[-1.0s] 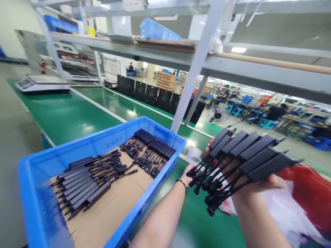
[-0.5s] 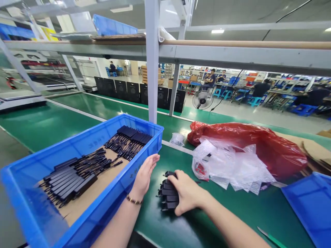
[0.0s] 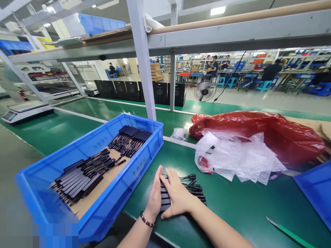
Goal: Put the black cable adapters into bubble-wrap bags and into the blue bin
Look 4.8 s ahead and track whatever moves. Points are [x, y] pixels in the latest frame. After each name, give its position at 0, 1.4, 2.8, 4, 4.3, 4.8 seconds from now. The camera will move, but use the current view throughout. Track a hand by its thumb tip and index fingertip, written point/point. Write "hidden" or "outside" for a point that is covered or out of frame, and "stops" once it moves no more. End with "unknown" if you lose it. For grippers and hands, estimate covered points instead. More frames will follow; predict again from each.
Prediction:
bunch of black cable adapters: [83, 179] [83, 179] [88, 176] [117, 125] [170, 146] [175, 143]
left hand: [157, 180]/[159, 167] [166, 188]/[162, 167] [92, 196]/[92, 180] [100, 132]/[131, 110] [165, 151]/[189, 136] [164, 147]/[185, 130]
right hand: [164, 220]/[160, 175] [166, 199]/[174, 171] [186, 192]/[188, 172] [187, 187]/[188, 173] [170, 176]/[170, 152] [171, 211]/[173, 177]

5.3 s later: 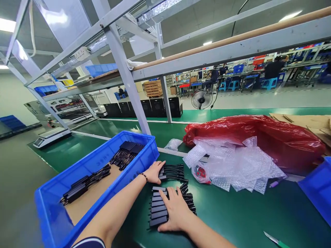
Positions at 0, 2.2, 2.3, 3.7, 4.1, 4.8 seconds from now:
bunch of black cable adapters: [165, 173] [165, 183] stops
bunch of black cable adapters: [85, 186] [85, 185] [84, 184] [150, 142] [169, 152] [168, 165]
left hand: [159, 183]/[165, 160] [90, 189]/[84, 183] [88, 190]/[84, 182] [145, 146]/[153, 135] [164, 161]/[167, 147] [169, 160]/[168, 157]
right hand: [157, 234]/[159, 190] [179, 184]/[183, 174] [179, 184]/[182, 174] [156, 229]/[156, 212] [156, 232]/[157, 211] [155, 228]/[153, 207]

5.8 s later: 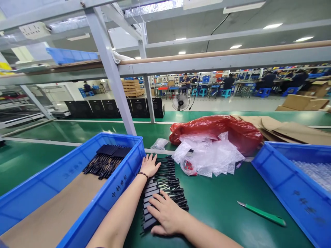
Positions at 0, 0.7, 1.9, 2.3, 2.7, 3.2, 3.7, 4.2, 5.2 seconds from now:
bunch of black cable adapters: [159, 212] [159, 212] [159, 212] [159, 212] [159, 212] [159, 196] [158, 197] [159, 196] [161, 200]
handful of small red rings: hidden hidden hidden hidden [191, 163] [192, 163] [192, 162] [198, 178] [196, 191]
left hand: [160, 162]/[156, 155] outside/[227, 245] [216, 236]/[213, 231] [208, 224]/[207, 221] [175, 213]/[178, 195] [174, 209]/[177, 201] [174, 210]/[176, 208] [175, 208]/[175, 207] [186, 204]/[189, 200]
right hand: [150, 236]/[147, 209] [192, 173]/[193, 173] [192, 166]/[191, 166] [190, 165]/[189, 166] [191, 162]/[189, 162] [189, 165]/[188, 167] [191, 162]/[190, 161] [199, 177]/[200, 177] [193, 185]/[194, 187]

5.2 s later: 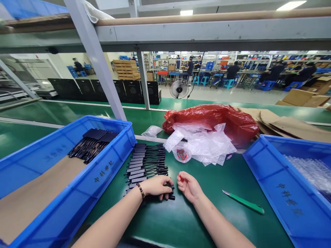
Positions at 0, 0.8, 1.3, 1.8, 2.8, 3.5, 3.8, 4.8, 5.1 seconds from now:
bunch of black cable adapters: [146, 187] [142, 183] [140, 183] [142, 182] [142, 182] [140, 184] stops
left hand: [171, 192]/[174, 188] [169, 190]/[173, 192] [172, 188]/[172, 189] [170, 189]/[169, 187] [169, 189]/[171, 190] [170, 187]/[174, 186] [170, 184]/[172, 185] [168, 185]/[170, 183] [168, 186]/[171, 183]
right hand: [180, 174]/[181, 176] [176, 176]/[179, 176] [173, 181]/[176, 185] [170, 185]/[173, 189] [180, 176]/[179, 177] [191, 175]/[184, 171] [190, 172]/[185, 171] [187, 174]/[188, 175] [174, 180]/[178, 183]

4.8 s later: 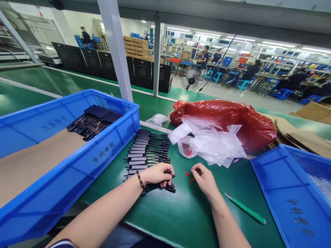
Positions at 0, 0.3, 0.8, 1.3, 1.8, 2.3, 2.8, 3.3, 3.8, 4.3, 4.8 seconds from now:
left hand: [170, 178]/[173, 176] [170, 179]/[173, 177] [176, 177]/[171, 177] [171, 179]/[175, 180] [170, 178]/[174, 175] [168, 177]/[171, 175] [173, 177]/[168, 177] [172, 174]/[171, 176] [169, 175]/[172, 172] [171, 174]/[171, 173] [175, 174]/[170, 175]
right hand: [192, 170]/[192, 172] [179, 175]/[181, 178] [175, 176]/[176, 180] [177, 174]/[177, 173] [175, 174]/[176, 176] [171, 174]/[173, 177] [171, 174]/[173, 179] [190, 169]/[188, 169] [192, 174]/[190, 177] [175, 172]/[174, 176] [175, 173]/[174, 178]

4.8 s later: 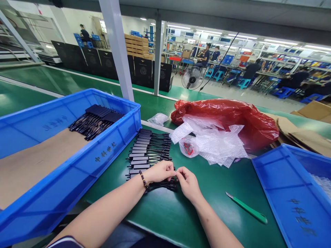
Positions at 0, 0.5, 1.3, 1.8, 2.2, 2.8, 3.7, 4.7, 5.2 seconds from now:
bunch of black cable adapters: [148, 176] [148, 176] [148, 184] stops
bunch of black cable adapters: [148, 154] [148, 154] [148, 154] [149, 162] [149, 163] [149, 163] [148, 161] stops
left hand: [177, 173]/[172, 175] [173, 168]/[173, 171] [167, 155]/[170, 157] [160, 165]/[163, 166] [161, 167]/[164, 167] [173, 163]/[171, 167] [174, 163]/[169, 163] [169, 161]/[171, 160] [174, 163]/[169, 164]
right hand: [177, 172]/[176, 177] [192, 167]/[190, 168] [192, 170]/[192, 173] [193, 169]/[192, 171] [195, 166]/[193, 168] [176, 158]/[176, 159] [174, 161]/[174, 164] [175, 159]/[175, 161] [172, 161]/[174, 165]

